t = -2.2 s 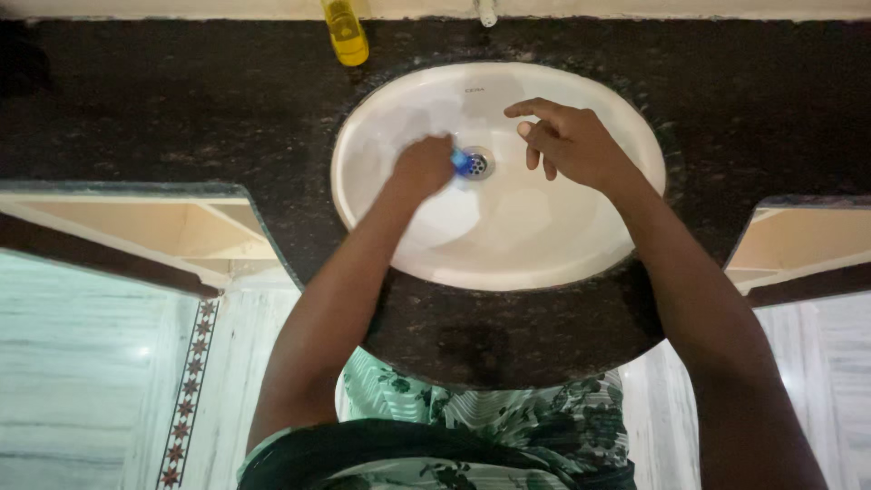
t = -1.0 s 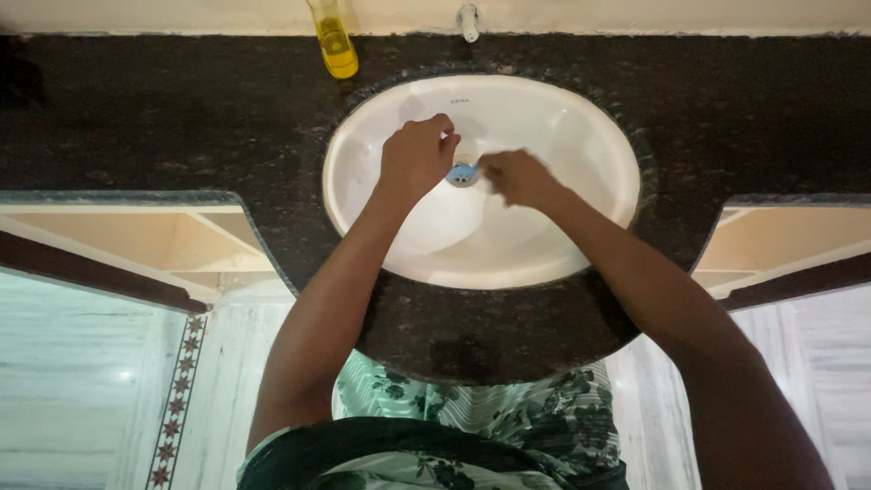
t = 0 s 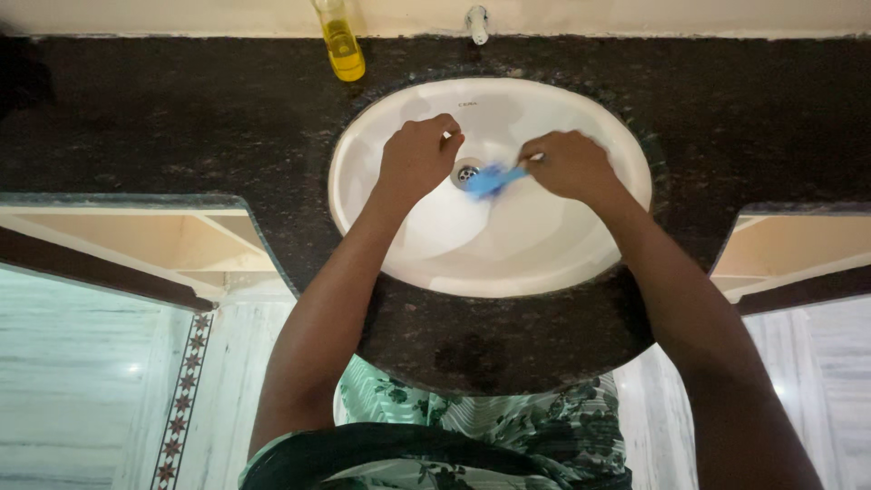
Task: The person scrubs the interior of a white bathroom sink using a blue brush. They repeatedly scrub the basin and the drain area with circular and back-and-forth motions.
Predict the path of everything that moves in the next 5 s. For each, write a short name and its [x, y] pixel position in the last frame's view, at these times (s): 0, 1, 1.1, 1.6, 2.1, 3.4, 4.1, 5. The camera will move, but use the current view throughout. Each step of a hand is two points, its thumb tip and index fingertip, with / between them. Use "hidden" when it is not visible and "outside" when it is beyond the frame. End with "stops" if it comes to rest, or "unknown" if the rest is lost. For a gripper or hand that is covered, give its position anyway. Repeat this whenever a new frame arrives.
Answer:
blue scrub brush: [498, 178] [486, 155] [468, 185] [489, 205] [498, 203] [430, 153] [463, 201] [518, 208]
left hand: [460, 138]/[455, 136] [461, 141]/[461, 139] [463, 141]/[461, 138] [463, 142]/[460, 140] [477, 169]/[478, 154] [452, 165]/[444, 161] [468, 169]/[457, 165] [501, 210]/[494, 201]
right hand: [524, 168]/[522, 169] [505, 170]/[505, 168] [486, 192]/[477, 186] [527, 181]/[521, 182] [534, 181]/[531, 179] [514, 131]/[500, 121] [506, 145]/[496, 129] [486, 190]/[488, 170]

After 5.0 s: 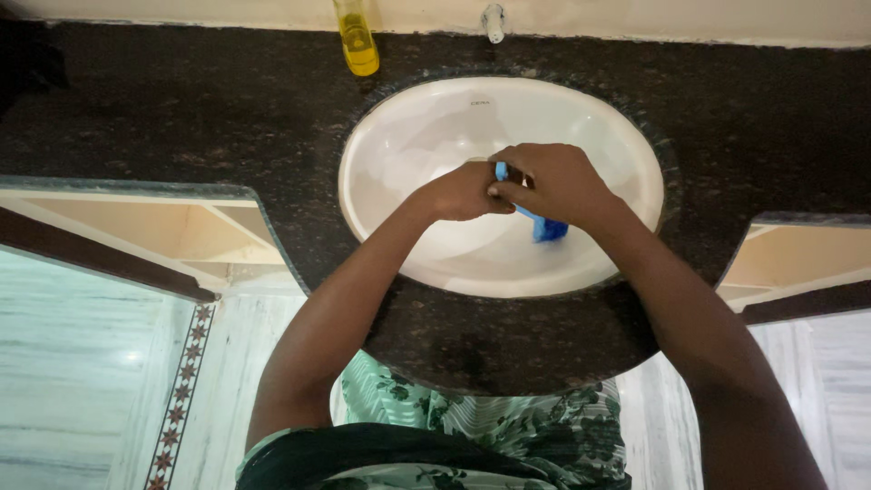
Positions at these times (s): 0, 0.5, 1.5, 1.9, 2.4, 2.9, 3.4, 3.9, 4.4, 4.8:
blue scrub brush: [528, 210] [529, 152] [509, 197] [508, 168] [533, 154] [550, 170] [553, 172] [499, 177] [477, 195] [495, 203]
left hand: [511, 212]/[503, 202] [481, 175]/[487, 149] [489, 161]/[492, 144] [491, 160]/[495, 145] [491, 160]/[493, 144] [490, 161]/[492, 145] [483, 161]/[485, 145] [495, 191]/[496, 157] [481, 176]/[476, 176] [490, 190]/[491, 199]
right hand: [497, 190]/[499, 171] [523, 158]/[530, 147] [557, 169]/[545, 169] [539, 172]/[531, 173] [560, 177]/[547, 177] [584, 170]/[568, 169] [581, 168]/[571, 165] [516, 156]/[501, 152] [539, 111]/[516, 110] [525, 133]/[507, 131]

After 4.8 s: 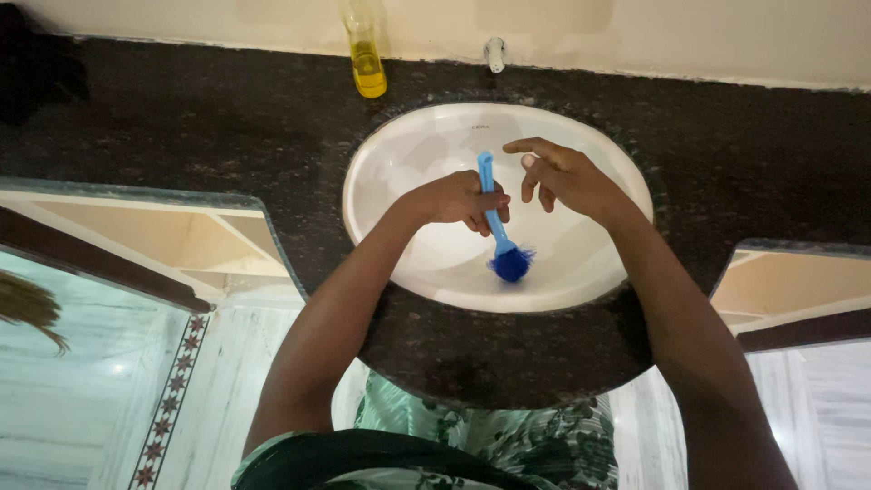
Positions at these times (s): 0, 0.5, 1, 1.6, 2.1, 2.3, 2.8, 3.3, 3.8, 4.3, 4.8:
blue scrub brush: [494, 220] [487, 220] [483, 217] [474, 171] [489, 206] [531, 203] [516, 173] [480, 198] [477, 226] [516, 184] [483, 200]
left hand: [489, 208]/[489, 217] [486, 201]/[480, 213] [490, 205]/[479, 206] [461, 211]/[452, 194] [462, 207]/[455, 186] [463, 207]/[456, 186] [465, 201]/[459, 180] [474, 173]/[473, 162] [475, 175]/[475, 164] stops
right hand: [524, 155]/[506, 153] [517, 167]/[503, 161] [484, 203]/[481, 178] [516, 193]/[500, 178] [533, 195]/[524, 190] [565, 193]/[551, 193] [543, 188]/[526, 170] [508, 211]/[490, 198] [523, 210]/[520, 215] [539, 195]/[531, 193] [509, 206]/[490, 195]

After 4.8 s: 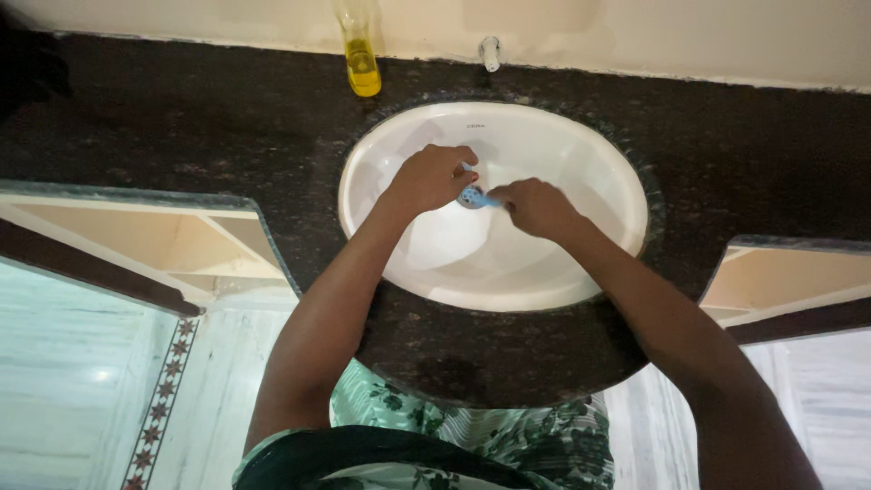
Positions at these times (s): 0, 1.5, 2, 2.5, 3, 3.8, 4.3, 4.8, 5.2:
blue scrub brush: [479, 199] [543, 179] [485, 235] [486, 197] [490, 193] [509, 174] [483, 198] [452, 205] [485, 224]
left hand: [474, 179]/[473, 165] [474, 188]/[472, 173] [474, 184]/[473, 169] [476, 188]/[476, 170] [475, 187]/[475, 173] [473, 194]/[473, 175] [491, 224]/[487, 201] [466, 181]/[466, 176] [479, 194]/[473, 198]
right hand: [505, 204]/[485, 193] [564, 177]/[549, 176] [539, 214]/[516, 215] [518, 197]/[494, 194] [530, 192]/[509, 188] [546, 183]/[525, 174] [511, 161]/[491, 156] [538, 134]/[515, 128] [534, 138]/[509, 134]

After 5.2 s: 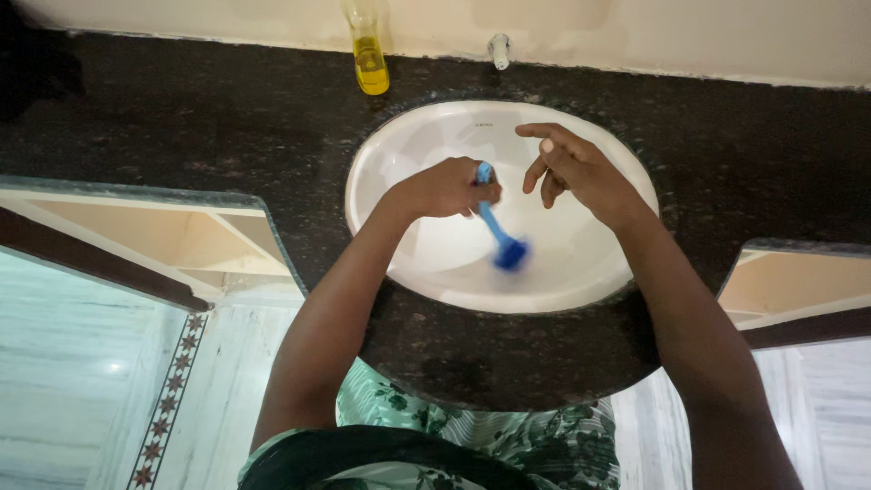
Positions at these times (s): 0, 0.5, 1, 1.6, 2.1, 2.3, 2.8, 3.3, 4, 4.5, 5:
blue scrub brush: [493, 223] [475, 166] [524, 200] [468, 208] [487, 166] [492, 166] [504, 203] [487, 180] [502, 190] [502, 188] [505, 183]
left hand: [487, 193]/[481, 198] [469, 173]/[480, 163] [511, 203]/[525, 189] [500, 170]/[482, 179] [499, 188]/[496, 184] [499, 181]/[483, 180] [516, 205]/[502, 204] [489, 201]/[481, 190] [483, 191]/[480, 182] stops
right hand: [544, 137]/[519, 133] [541, 140]/[518, 135] [548, 136]/[526, 128] [541, 142]/[519, 135] [537, 147]/[516, 137] [536, 149]/[515, 138] [519, 187]/[515, 170] [529, 198]/[513, 190] [529, 198]/[521, 196] stops

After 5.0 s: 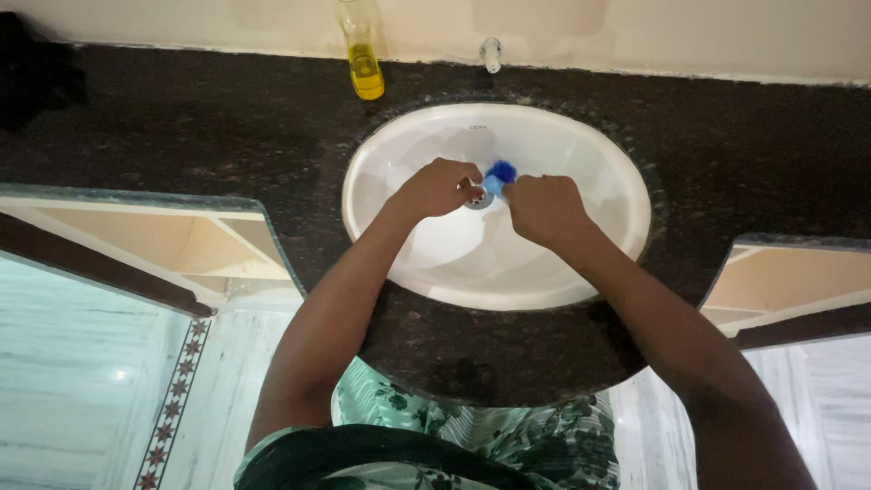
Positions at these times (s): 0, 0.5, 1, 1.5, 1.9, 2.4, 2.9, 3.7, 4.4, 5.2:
blue scrub brush: [498, 184] [506, 199] [524, 183] [559, 171] [459, 231] [482, 208] [481, 197] [479, 210] [483, 208] [416, 181]
left hand: [478, 194]/[477, 184] [478, 195]/[476, 185] [477, 195]/[475, 185] [475, 193]/[473, 181] [469, 166]/[469, 147] [476, 180]/[480, 157] [485, 191]/[478, 184] [479, 197]/[474, 203] [480, 200]/[478, 201] [412, 168]/[407, 175]
right hand: [517, 200]/[511, 198] [523, 188]/[521, 188] [536, 190]/[539, 192] [573, 175]/[574, 176] [510, 210]/[503, 213] [529, 188]/[524, 188] [525, 150]/[512, 148] [534, 158]/[530, 144] [524, 171]/[519, 158] [523, 175]/[519, 163]

